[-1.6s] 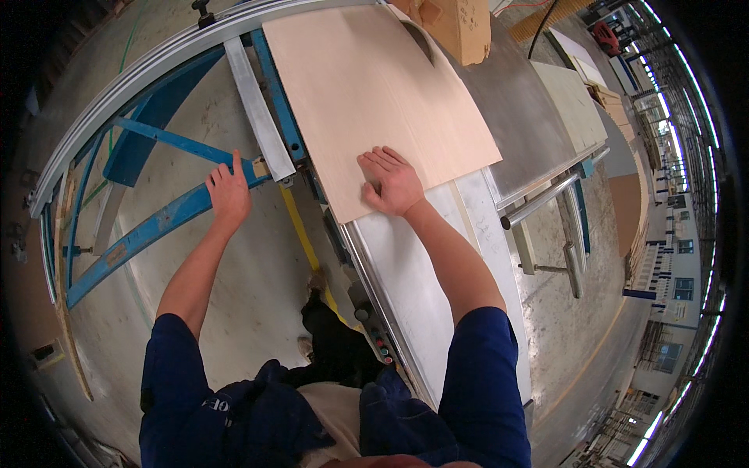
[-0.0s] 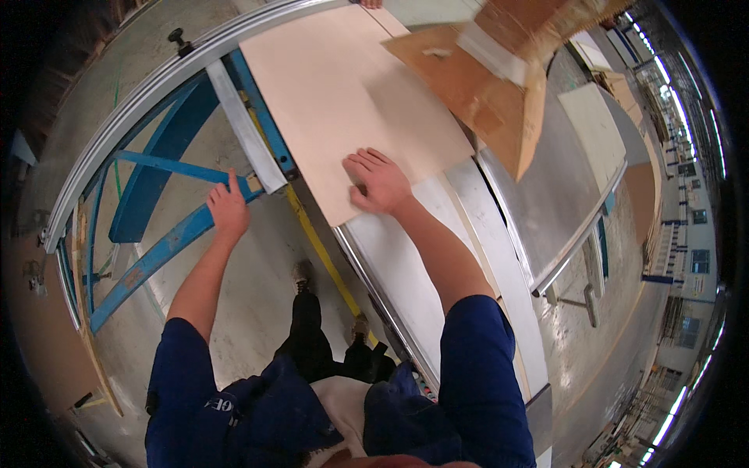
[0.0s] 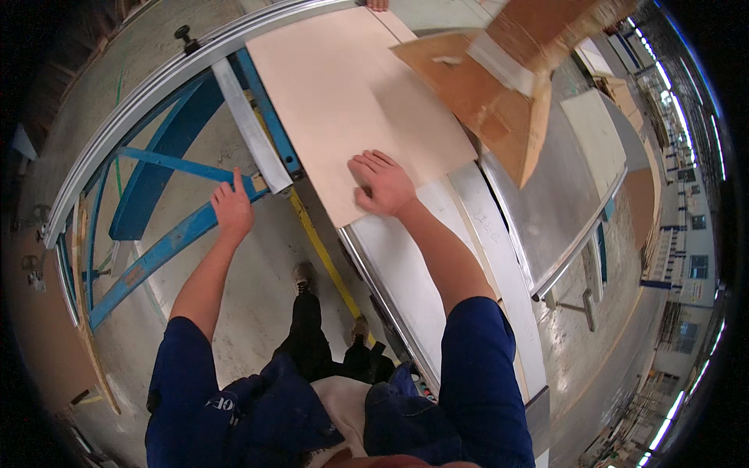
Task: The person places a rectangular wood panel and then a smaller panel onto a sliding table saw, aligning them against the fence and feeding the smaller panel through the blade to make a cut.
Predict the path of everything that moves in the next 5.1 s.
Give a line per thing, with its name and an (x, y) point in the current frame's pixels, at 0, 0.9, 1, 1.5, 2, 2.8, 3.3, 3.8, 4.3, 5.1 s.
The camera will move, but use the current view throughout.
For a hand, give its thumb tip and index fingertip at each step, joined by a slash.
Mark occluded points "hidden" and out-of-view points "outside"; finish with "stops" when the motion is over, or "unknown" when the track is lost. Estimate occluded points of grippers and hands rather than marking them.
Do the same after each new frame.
light plywood panel: (358, 110) (347, 101) (350, 106) (395, 177) (441, 259) (472, 333) (487, 335) (494, 327) (507, 320) (506, 305)
sliding saw table with blue frame and aluminium fence: (273, 121) (279, 111) (283, 114) (302, 166) (329, 222) (383, 307) stops
left hand: (243, 205)/(235, 168) (246, 210)/(243, 171) (249, 220)/(246, 180) (281, 283)/(273, 241) (318, 345)/(309, 302) (367, 400)/(361, 384) (431, 364)/(418, 355) (445, 355)/(430, 344) (463, 353)/(453, 341) (461, 341)/(451, 329)
right hand: (360, 189)/(354, 162) (336, 208)/(350, 165) (341, 219)/(354, 175) (373, 286)/(389, 246) (407, 347)/(425, 316) (442, 395)/(459, 375) (464, 392)/(470, 376) (477, 380)/(481, 369) (494, 369)/(496, 360) (484, 365)/(486, 351)

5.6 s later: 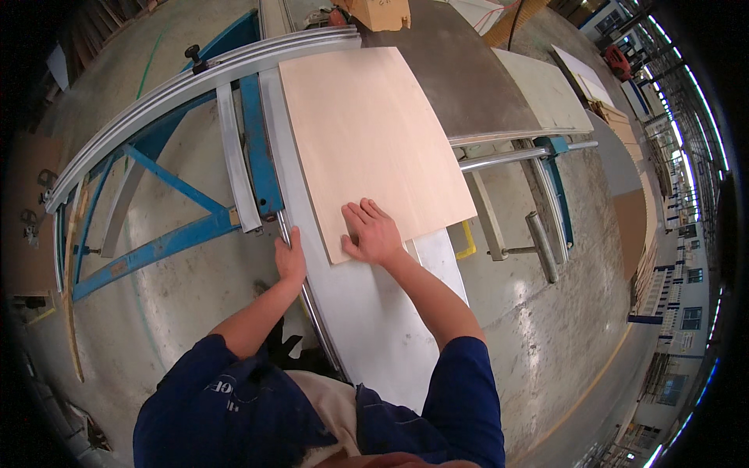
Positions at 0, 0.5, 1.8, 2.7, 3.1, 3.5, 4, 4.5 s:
light plywood panel: (372, 143) (365, 125) (326, 66) (309, 39) (302, 31) (300, 24) (318, 56) (303, 43)
sliding saw table with blue frame and aluminium fence: (260, 146) (254, 128) (246, 82) (243, 55) (242, 47) (242, 41) (242, 45) (243, 51)
left hand: (294, 229)/(287, 240) (277, 205)/(283, 218) (261, 138)/(265, 156) (255, 98)/(257, 115) (253, 86)/(255, 102) (250, 75)/(252, 90) (256, 74)/(256, 83) (253, 83)/(255, 98)
right hand: (348, 235)/(347, 208) (338, 207)/(339, 183) (314, 128)/(312, 109) (301, 84)/(300, 71) (298, 72)/(296, 59) (295, 62)/(293, 51) (295, 57)/(296, 50) (296, 71)/(296, 56)

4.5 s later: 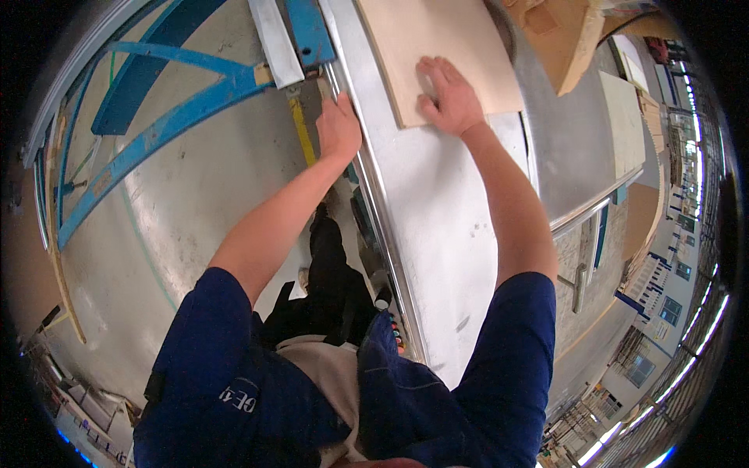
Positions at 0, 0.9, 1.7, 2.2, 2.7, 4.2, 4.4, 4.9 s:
light plywood panel: (439, 49) (456, 3) (452, 4) (474, 7) (489, 11) (481, 8) (483, 9) (486, 12)
sliding saw table with blue frame and aluminium fence: (304, 14) outside outside outside outside (281, 7) (280, 5) outside
left hand: (344, 91)/(340, 107) (370, 121)/(361, 142) (395, 21)/outside (410, 23)/outside (428, 22)/outside (312, 78)/(312, 97) (312, 76)/(312, 94) (313, 70)/(314, 88)
right hand: (424, 95)/(424, 67) (428, 113)/(447, 70) (414, 118)/(435, 76) (433, 123)/(447, 75) (457, 117)/(466, 80) (446, 86)/(445, 69) stops

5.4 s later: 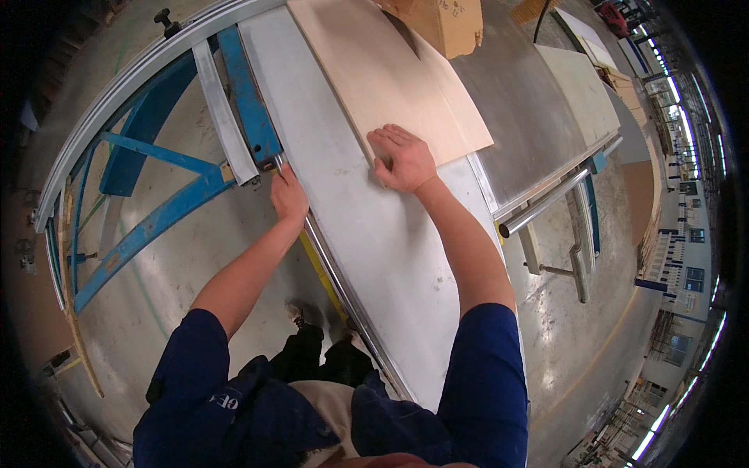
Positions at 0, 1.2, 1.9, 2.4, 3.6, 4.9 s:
light plywood panel: (392, 73) (378, 73) (370, 64) (387, 84) (447, 206) (473, 231)
sliding saw table with blue frame and aluminium fence: (249, 96) (236, 89) (238, 90) (251, 113) (303, 191) (318, 247)
left hand: (284, 162)/(290, 175) (281, 158)/(285, 171) (286, 162)/(289, 174) (314, 201)/(314, 214) (363, 255)/(349, 249) (433, 249)/(421, 218)
right hand: (381, 159)/(374, 138) (378, 151)/(372, 129) (377, 155)/(371, 122) (399, 202)/(394, 162) (420, 293)/(424, 261) (453, 317)/(458, 298)

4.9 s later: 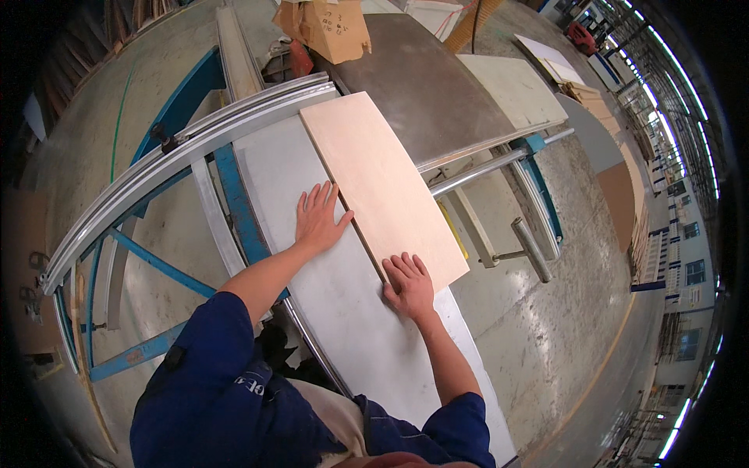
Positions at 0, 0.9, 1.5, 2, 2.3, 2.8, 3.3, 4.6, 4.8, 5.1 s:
light plywood panel: (384, 187) (378, 193) (386, 196) (390, 198) (391, 196) (391, 199) (391, 204) (376, 198) (373, 190) (372, 185)
sliding saw table with blue frame and aluminium fence: (243, 213) (246, 224) (239, 213) (237, 212) (239, 210) (235, 209) (234, 210) (230, 205) (230, 202) (232, 198)
left hand: (350, 213)/(333, 185) (299, 303)/(290, 305) (278, 278)/(281, 280) (280, 279)/(284, 281) (281, 278)/(286, 280) (284, 277)/(286, 278) stops
right hand: (389, 285)/(387, 261) (382, 273)/(378, 256) (382, 267)/(379, 254) (385, 266)/(381, 253) (387, 266)/(382, 250) (388, 263)/(384, 248) (389, 262)/(385, 246) (382, 253)/(377, 230) stops

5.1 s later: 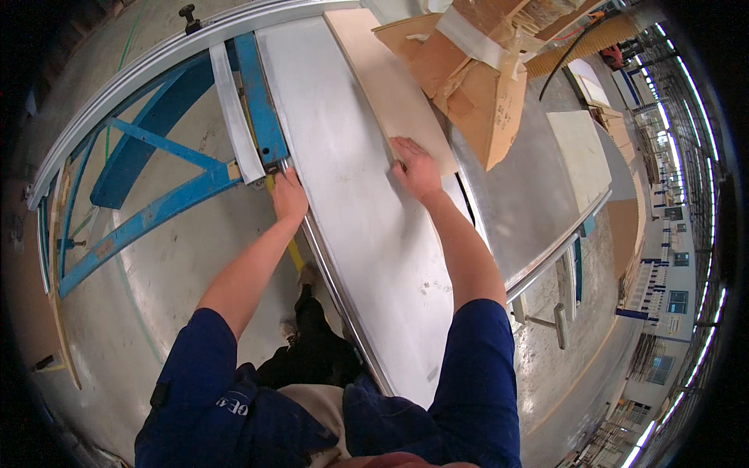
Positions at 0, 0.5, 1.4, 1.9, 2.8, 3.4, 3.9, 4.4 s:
light plywood panel: (392, 91) (393, 89) (451, 94) (462, 74) (382, 34) (416, 15) (412, 18) (407, 28)
sliding saw table with blue frame and aluminium fence: (260, 97) (269, 108) (272, 142) (273, 135) (261, 131) (261, 131) (253, 133) (247, 134)
left hand: (290, 168)/(289, 179) (300, 177)/(297, 191) (209, 285)/(217, 214) (197, 259)/(214, 204) (245, 77)/(260, 51) (328, 46)/(330, 36) (302, 20)/(285, 4) (303, 27)/(286, 9)
right hand: (400, 164)/(393, 141) (407, 173)/(401, 150) (467, 216)/(470, 196) (481, 159)/(500, 106) (425, 56)/(424, 47) (346, 26)/(350, 20) stops

